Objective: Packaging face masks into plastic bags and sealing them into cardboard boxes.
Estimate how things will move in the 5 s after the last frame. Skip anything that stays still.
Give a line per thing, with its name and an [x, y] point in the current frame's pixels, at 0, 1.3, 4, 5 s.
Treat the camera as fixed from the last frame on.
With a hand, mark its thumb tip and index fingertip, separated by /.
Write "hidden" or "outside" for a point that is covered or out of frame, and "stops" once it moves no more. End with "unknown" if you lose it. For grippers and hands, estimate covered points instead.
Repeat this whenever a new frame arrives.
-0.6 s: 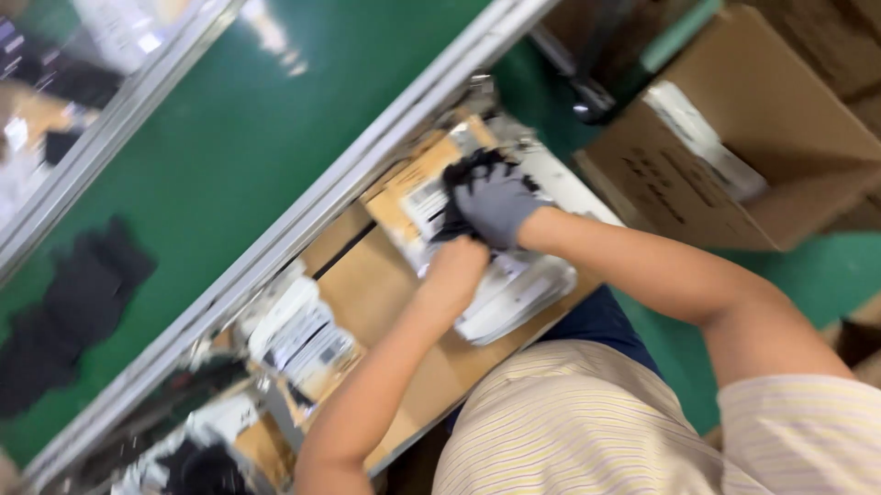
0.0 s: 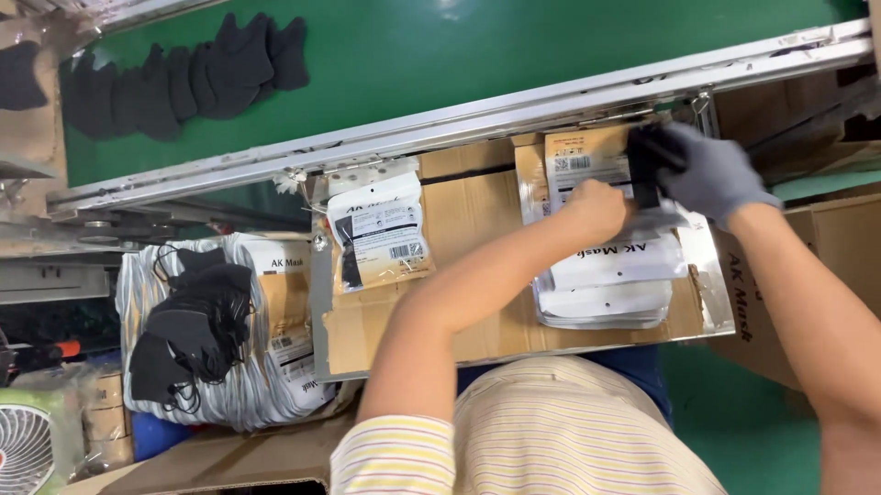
AK Mask plastic bag: [603, 199] [539, 271] [431, 203] [431, 203]
small stack of black masks: [652, 162] [624, 256] hidden hidden
black mask with ear loops: [207, 305] [207, 305] [147, 329] [106, 37]
left hand: [609, 218]/[605, 218] [604, 270]/[600, 232] [202, 296]/[211, 316] [185, 86]/[156, 54]
right hand: [659, 173]/[655, 133] [589, 315]/[577, 276] unknown

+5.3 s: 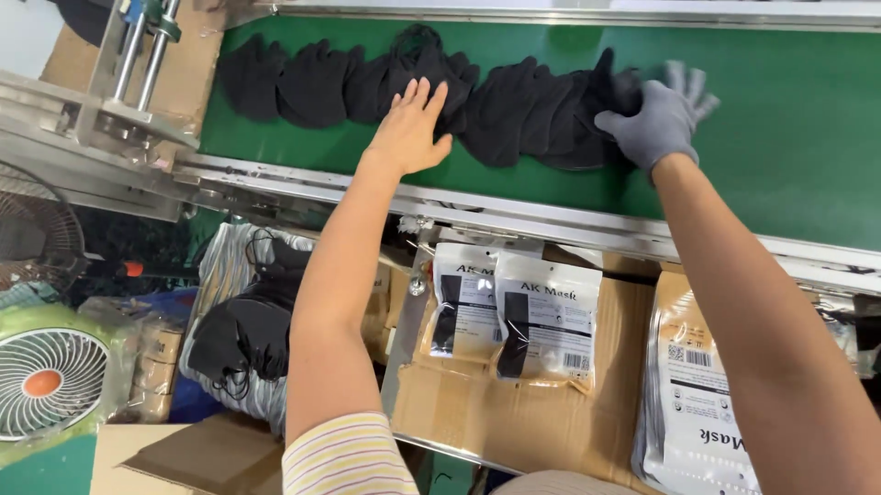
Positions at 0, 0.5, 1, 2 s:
bunch of black masks: [551, 113] [545, 103] [510, 133] [686, 371]
black mask with ear loops: [417, 71] [415, 78] [447, 83] hidden
left hand: [448, 140]/[440, 84] [434, 123]/[442, 93] [472, 134]/[474, 101] [642, 396]/[686, 286]
right hand: [600, 120]/[655, 102] [596, 102]/[616, 80] [541, 144]/[566, 105] [657, 391]/[724, 306]

